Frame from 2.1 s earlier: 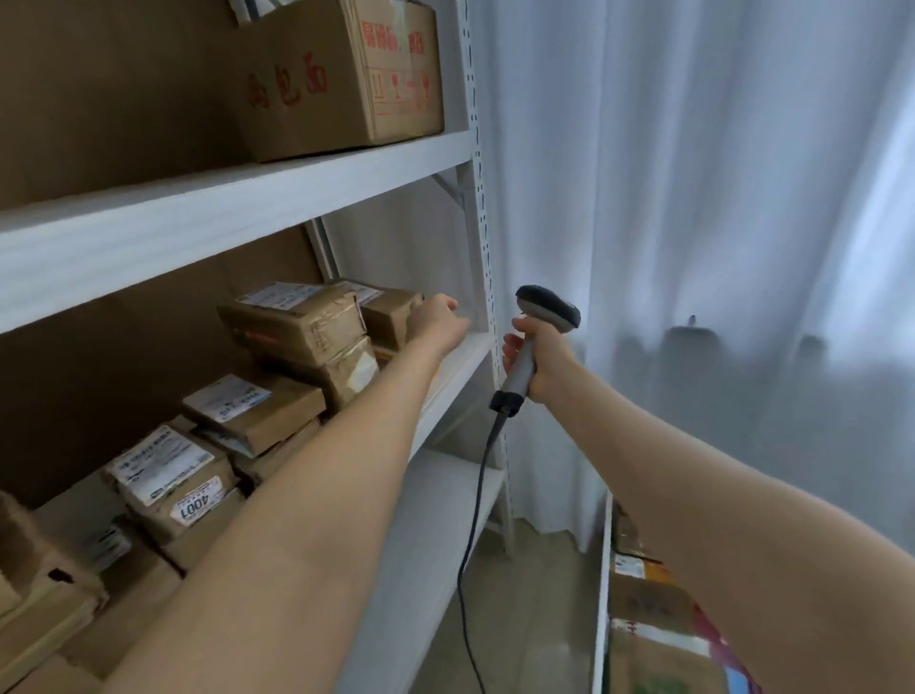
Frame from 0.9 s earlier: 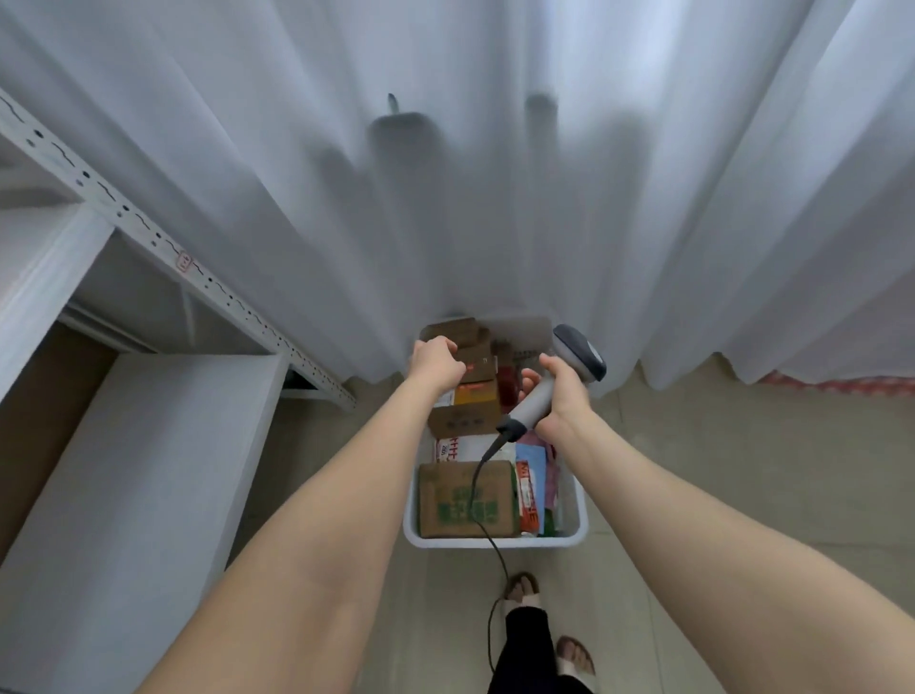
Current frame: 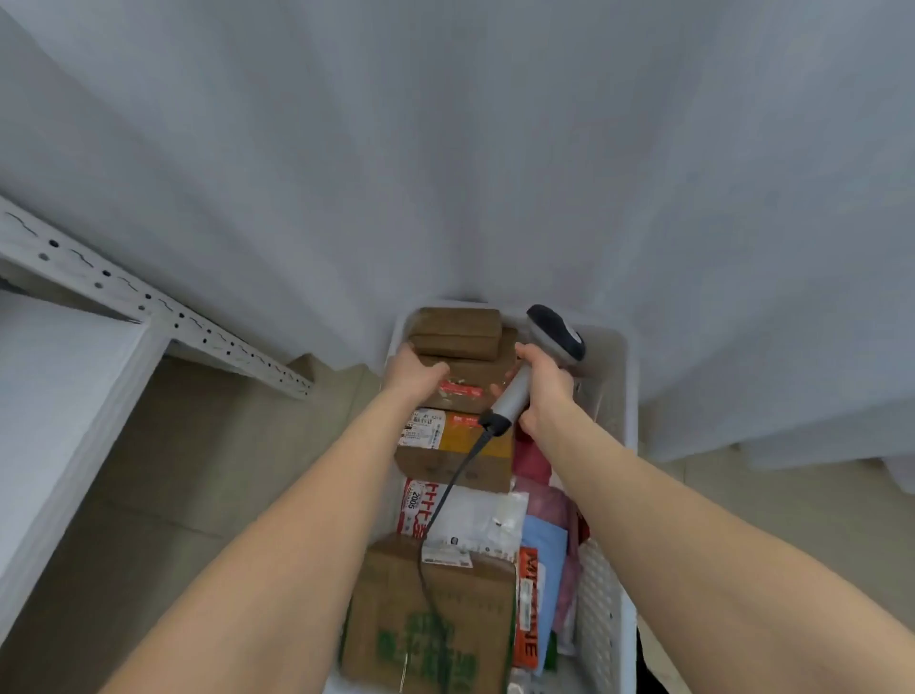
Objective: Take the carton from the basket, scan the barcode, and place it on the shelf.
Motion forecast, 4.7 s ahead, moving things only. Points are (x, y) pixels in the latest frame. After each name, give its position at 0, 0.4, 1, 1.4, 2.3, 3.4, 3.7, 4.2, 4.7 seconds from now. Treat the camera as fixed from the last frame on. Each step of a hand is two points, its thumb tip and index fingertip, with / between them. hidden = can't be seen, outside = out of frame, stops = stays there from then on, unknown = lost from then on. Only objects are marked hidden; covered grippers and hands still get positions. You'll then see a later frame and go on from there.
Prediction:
gray corded barcode scanner: (535, 363) (504, 344) (544, 395) (555, 411) hidden hidden hidden hidden hidden
small carton with blue-white label: (456, 332) (453, 330) (466, 353) (446, 336) hidden hidden hidden hidden hidden
left hand: (444, 365)/(416, 347) (441, 326)/(412, 326) (419, 356)/(398, 351) (313, 385)/(372, 282) unknown
right hand: (508, 348)/(521, 359) (481, 339)/(496, 344) (507, 381)/(529, 388) (502, 311)/(515, 369) unknown

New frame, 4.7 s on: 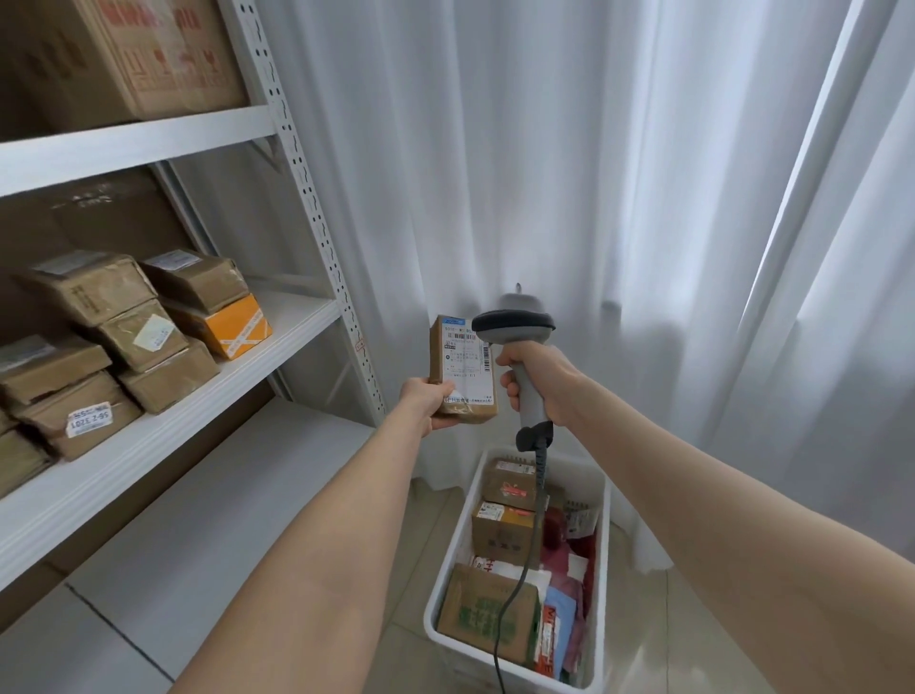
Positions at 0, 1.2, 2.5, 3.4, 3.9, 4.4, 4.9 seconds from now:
gray corded barcode scanner: (520, 361) (22, 344) outside (291, 373) (520, 433) (561, 458) (554, 473)
small carton with blue-white label: (463, 368) outside outside outside stops
left hand: (453, 388)/(452, 387) outside outside (237, 334)/(231, 323) (462, 398)/(454, 386) (497, 437)/(495, 428) (505, 464)/(494, 458)
right hand: (500, 366)/(498, 368) outside/(15, 343) outside (270, 371)/(274, 369) (500, 423)/(502, 422) (545, 444)/(545, 447) (546, 457)/(553, 477)

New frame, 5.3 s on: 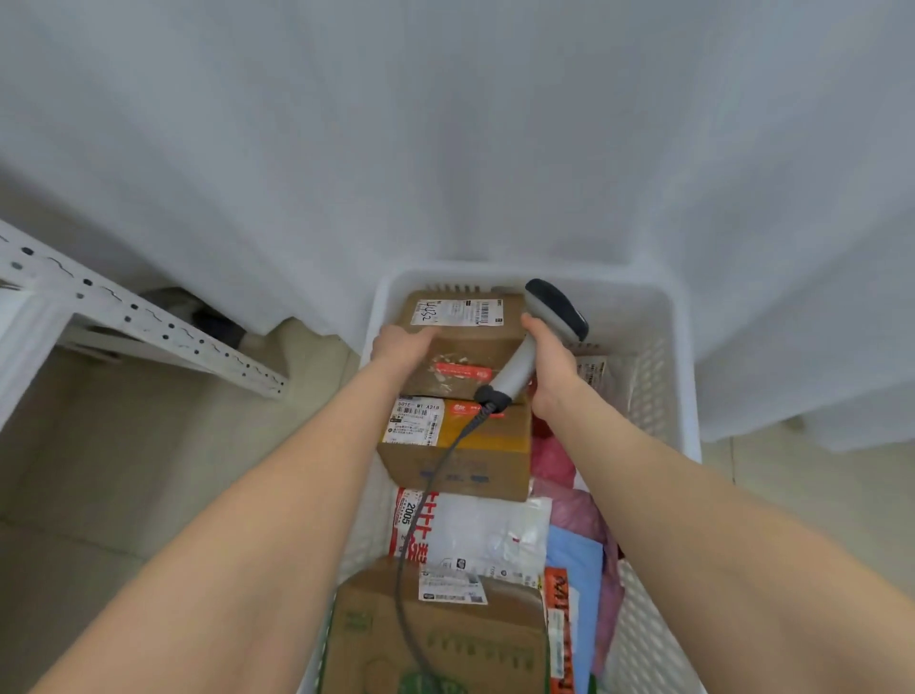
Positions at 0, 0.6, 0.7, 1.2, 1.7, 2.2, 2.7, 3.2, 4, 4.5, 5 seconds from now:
gray corded barcode scanner: (535, 341) (617, 348) (641, 347) hidden hidden hidden hidden hidden hidden hidden hidden
brown carton marked 4432: (460, 343) (471, 331) (466, 316) (466, 192) hidden hidden hidden hidden hidden hidden hidden
left hand: (436, 325)/(402, 334) (365, 253)/(363, 279) (332, 188)/(336, 224) unknown
right hand: (518, 319)/(526, 346) (562, 317)/(585, 342) (587, 280)/(610, 336) unknown

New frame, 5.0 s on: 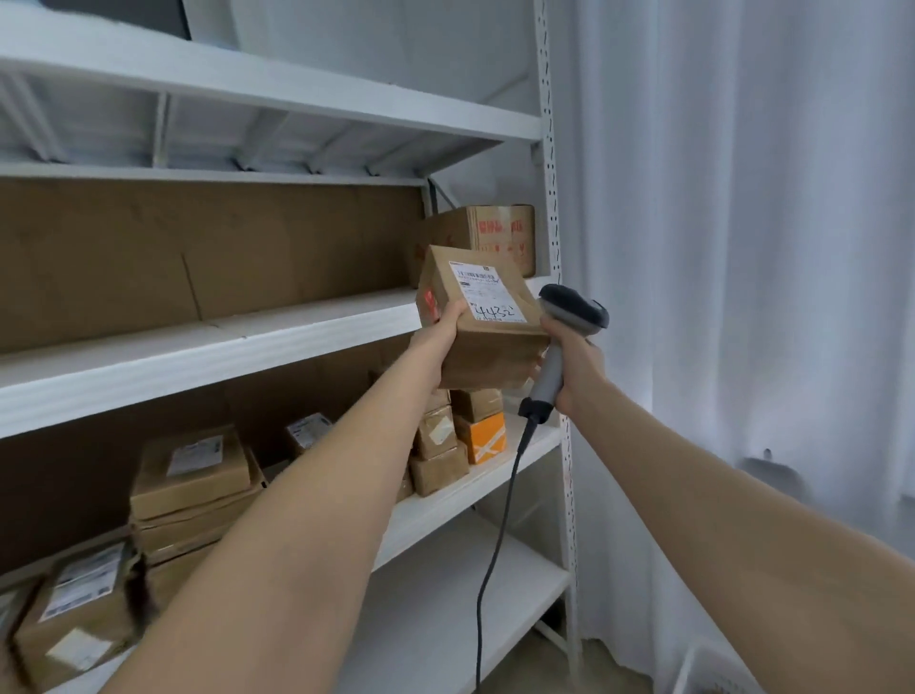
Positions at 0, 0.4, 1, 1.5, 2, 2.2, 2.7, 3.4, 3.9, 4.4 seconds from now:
gray corded barcode scanner: (559, 341) (507, 266) (461, 274) (466, 286) (507, 327) (563, 372) (772, 609) outside outside outside
brown carton marked 4432: (480, 315) (434, 252) (421, 266) stops
left hand: (465, 294)/(455, 332) (431, 233)/(417, 265) (404, 231)/(390, 264) (416, 246)/(397, 263) (449, 284)/(442, 276) (500, 337)/(498, 332) (675, 542)/(672, 533) outside outside outside
right hand: (533, 321)/(545, 329) (482, 251)/(497, 261) (444, 258)/(457, 272) (449, 270)/(455, 282) (491, 310)/(491, 321) (547, 353)/(548, 363) (753, 570)/(750, 583) outside outside outside

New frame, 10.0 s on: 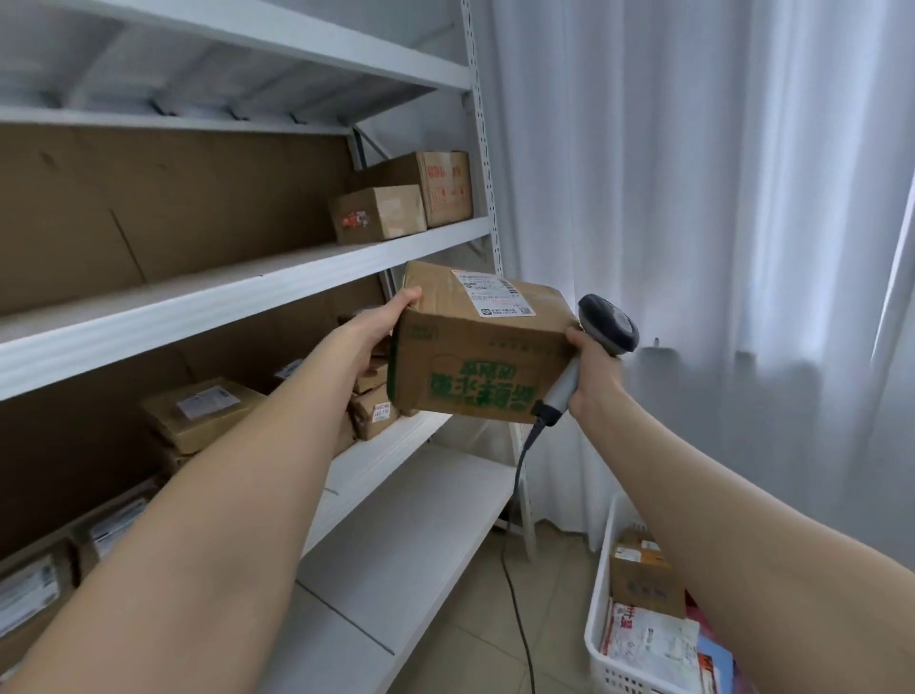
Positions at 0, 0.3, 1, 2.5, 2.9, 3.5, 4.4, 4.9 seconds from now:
gray corded barcode scanner: (588, 352) (557, 281) (393, 201) (419, 256) (476, 308) (657, 449) (723, 523) (704, 548)
large carton with green print: (480, 343) (446, 269) (305, 200) (303, 201) (301, 204) hidden hidden hidden
left hand: (422, 282)/(411, 328) (384, 212)/(374, 238) (255, 144)/(212, 138) (336, 228)/(312, 193) (423, 274)/(416, 252) (581, 408)/(575, 393) (650, 501)/(647, 490) (645, 539)/(638, 535)
right hand: (557, 332)/(566, 338) (531, 258)/(538, 267) (372, 183)/(390, 191) (398, 239)/(417, 252) (459, 293)/(462, 299) (644, 423)/(639, 430) (713, 498)/(703, 511) (689, 537)/(690, 545)

